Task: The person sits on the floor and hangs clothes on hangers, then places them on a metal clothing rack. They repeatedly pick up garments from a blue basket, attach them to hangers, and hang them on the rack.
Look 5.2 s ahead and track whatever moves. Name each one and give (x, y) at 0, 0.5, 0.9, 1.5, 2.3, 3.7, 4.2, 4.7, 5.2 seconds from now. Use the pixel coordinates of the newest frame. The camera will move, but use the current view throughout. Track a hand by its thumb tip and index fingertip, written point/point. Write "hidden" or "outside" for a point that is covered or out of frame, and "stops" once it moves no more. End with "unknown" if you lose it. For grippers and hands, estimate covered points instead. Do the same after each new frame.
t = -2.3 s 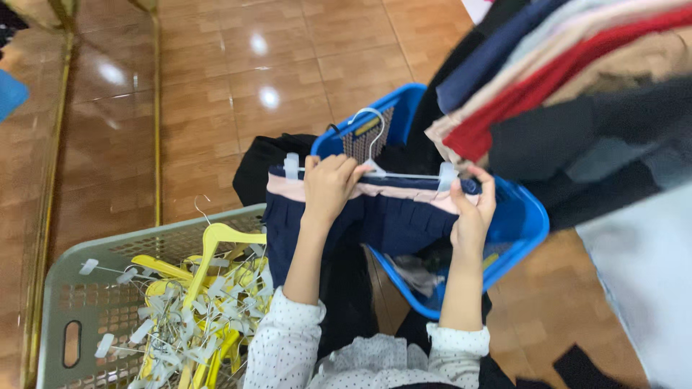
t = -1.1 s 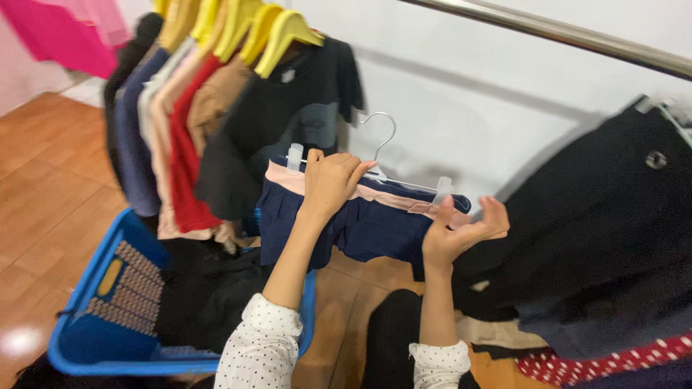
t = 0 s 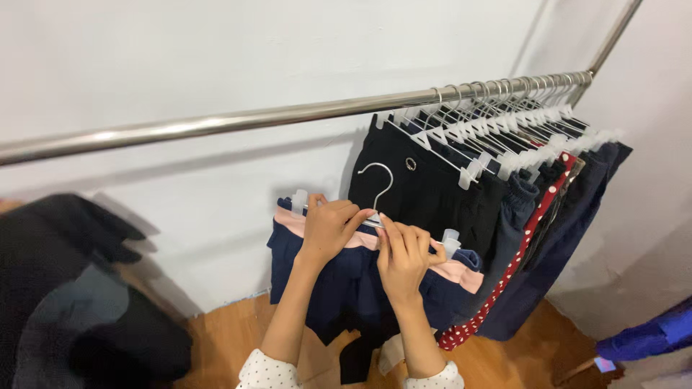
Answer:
navy shorts with pink waistband on a clip hanger: (368, 272) (412, 191) (413, 173) (429, 163) (440, 159) hidden hidden hidden hidden
left hand: (371, 211)/(355, 221) (428, 132)/(411, 144) (428, 119)/(426, 123) (445, 141)/(441, 113) (455, 137)/(454, 105) (149, 346)/(111, 326) outside unknown
right hand: (380, 228)/(384, 217) (433, 149)/(438, 138) (432, 133)/(439, 123) (458, 128)/(460, 105) (472, 116)/(471, 99) (149, 333)/(129, 320) outside unknown

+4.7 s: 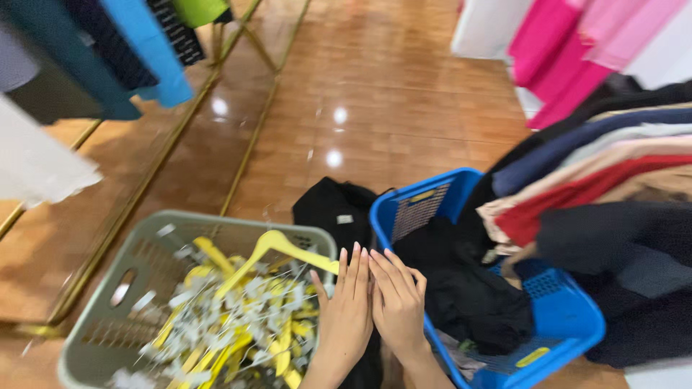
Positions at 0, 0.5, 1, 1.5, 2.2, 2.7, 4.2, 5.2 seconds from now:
black garment: (441, 265) (441, 265) (441, 265) (441, 265) (441, 265) (441, 265) (405, 228) (396, 217)
left hand: (368, 290)/(362, 254) (294, 274)/(283, 246) (292, 256)/(283, 234) (312, 242)/(307, 221) (381, 239)/(381, 219) (404, 238)/(405, 220) (396, 214)/(380, 195) (390, 233)/(384, 202)
right hand: (377, 280)/(372, 258) (298, 265)/(290, 247) (293, 248)/(288, 235) (315, 235)/(311, 223) (387, 233)/(385, 222) (413, 230)/(412, 220) (428, 194)/(429, 188) (439, 181)/(419, 181)

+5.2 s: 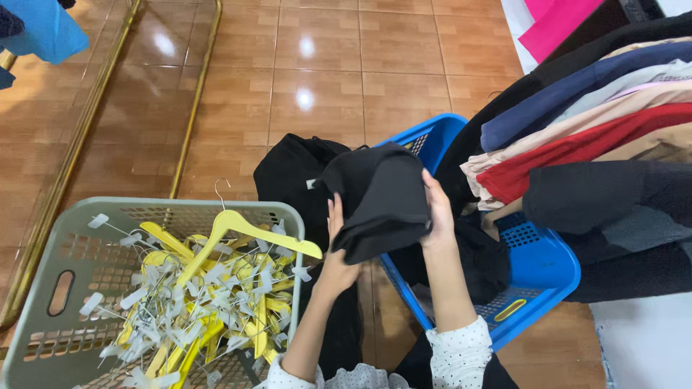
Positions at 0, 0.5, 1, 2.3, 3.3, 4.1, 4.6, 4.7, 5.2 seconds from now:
black garment: (378, 203) (370, 192) (363, 223) (349, 299) (364, 274) stops
metal hanger with white clips: hidden hidden hidden hidden hidden (227, 266) (225, 275) (225, 277) (229, 280)
left hand: (374, 241)/(363, 203) (390, 252)/(364, 196) (328, 241)/(320, 223) (286, 275)/(280, 257) (258, 265)/(261, 264) (247, 256)/(249, 253) (218, 269)/(214, 266) (217, 273)/(214, 270) (241, 250)/(240, 244)
right hand: (428, 169)/(404, 169) (371, 238)/(373, 205) (407, 218)/(400, 210) (328, 234)/(330, 210) (262, 261)/(263, 257) (261, 267)/(266, 253) (265, 278)/(276, 269) (259, 284)/(273, 274) (239, 312)/(253, 298)

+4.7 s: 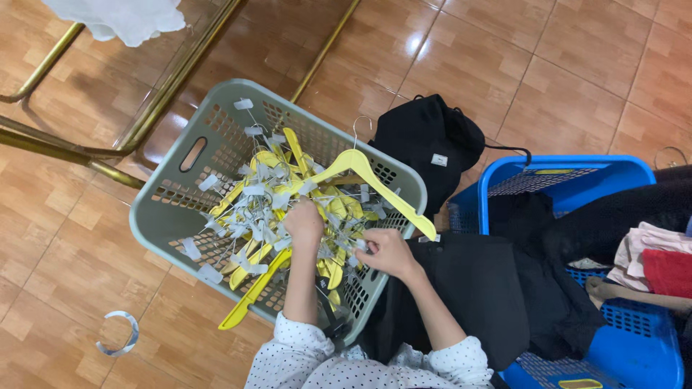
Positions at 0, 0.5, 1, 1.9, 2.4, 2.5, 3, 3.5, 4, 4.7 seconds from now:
metal hanger with white clips: (322, 224) (321, 226) (317, 225) (275, 193) (276, 202) (274, 203) (287, 196) (336, 199) (375, 190) (407, 195)
yellow wooden hanger: (353, 160) (353, 160) (328, 169) (322, 176) stops
left hand: (311, 212)/(309, 208) (336, 198)/(336, 190) (313, 193)/(317, 191) (269, 194)/(271, 194) (258, 202)/(263, 198) (255, 203)/(261, 199) (274, 199)/(274, 196) (312, 192)/(316, 184) (352, 186)/(360, 185) (380, 189)/(387, 188)
right hand: (359, 252)/(375, 248) (330, 267)/(346, 261) (362, 215)/(375, 192) (318, 219)/(334, 186) (327, 218)/(340, 205) (329, 216)/(338, 202) (336, 217)/(348, 196) (385, 241)/(390, 206) (439, 204)/(440, 209) (456, 227)/(482, 202)

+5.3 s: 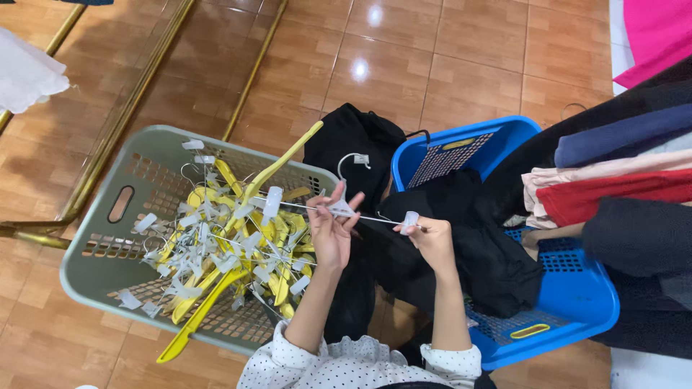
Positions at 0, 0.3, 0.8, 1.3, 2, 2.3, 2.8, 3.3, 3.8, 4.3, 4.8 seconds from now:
black garment: (427, 238) (427, 238) (427, 238) (427, 238) (427, 238) (427, 238) (427, 238) (427, 238) (427, 238) (427, 238) (417, 253)
metal hanger with white clips: (341, 210) (360, 210) (375, 210) (384, 212) (375, 214) (372, 219) (366, 218) (360, 218) (369, 204) (429, 203) (471, 204)
left hand: (321, 206)/(328, 199) (344, 207)/(350, 200) (299, 222)/(293, 181) (317, 219)/(320, 201) (308, 205)/(321, 207) (297, 212)/(321, 196) (297, 208)/(323, 233) (302, 213)/(326, 230) (321, 200)/(343, 207) (388, 256)/(387, 204) (372, 252)/(362, 251)
right hand: (406, 223)/(400, 228) (427, 219)/(415, 223) (437, 217)/(428, 225) (439, 219)/(440, 221) (430, 218)/(439, 215) (423, 224)/(434, 221) (417, 220)/(427, 219) (413, 221)/(420, 229) (412, 224)/(447, 204) (428, 210)/(437, 208) (463, 211)/(464, 209)

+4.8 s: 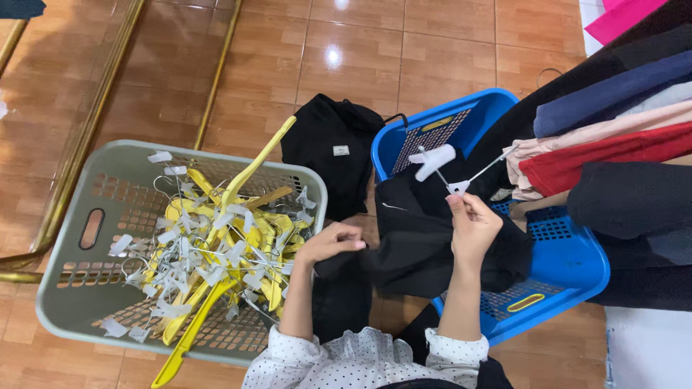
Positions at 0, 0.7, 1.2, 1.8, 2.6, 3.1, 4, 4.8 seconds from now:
black garment: (409, 240) (394, 243) (380, 241) (391, 241) (403, 240) (404, 247) (394, 260) (391, 260)
metal hanger with white clips: (457, 187) (398, 200) (380, 209) (393, 191) (417, 203) (423, 227) (395, 236) (397, 231)
left hand: (363, 245)/(353, 245) (369, 227)/(373, 213) (350, 213)/(331, 189) (365, 209)/(341, 194) (368, 212)/(367, 200) (380, 241)/(378, 234) (379, 246)/(373, 223) (354, 244)/(351, 233)
right hand: (451, 195)/(452, 193) (394, 202)/(396, 199) (380, 219)/(382, 221) (395, 194)/(395, 191) (418, 207)/(420, 206) (420, 236)/(443, 235) (384, 244)/(392, 222) (381, 239)/(386, 232)

